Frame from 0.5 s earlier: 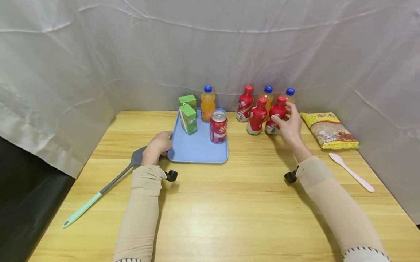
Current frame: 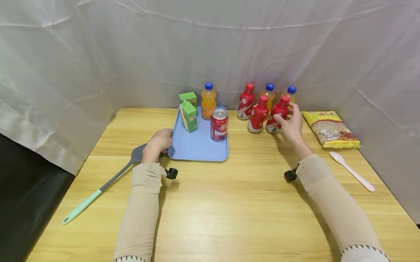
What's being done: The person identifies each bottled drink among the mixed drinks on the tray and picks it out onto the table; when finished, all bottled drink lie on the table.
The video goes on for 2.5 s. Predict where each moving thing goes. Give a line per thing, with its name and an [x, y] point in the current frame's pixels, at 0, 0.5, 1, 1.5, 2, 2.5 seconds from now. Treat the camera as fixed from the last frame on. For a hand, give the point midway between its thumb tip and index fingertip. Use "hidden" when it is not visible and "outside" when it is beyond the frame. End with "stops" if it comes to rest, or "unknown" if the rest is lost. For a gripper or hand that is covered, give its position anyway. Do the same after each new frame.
right hand: [281, 108] [282, 108] [279, 94] [234, 89] [222, 88] [215, 90]

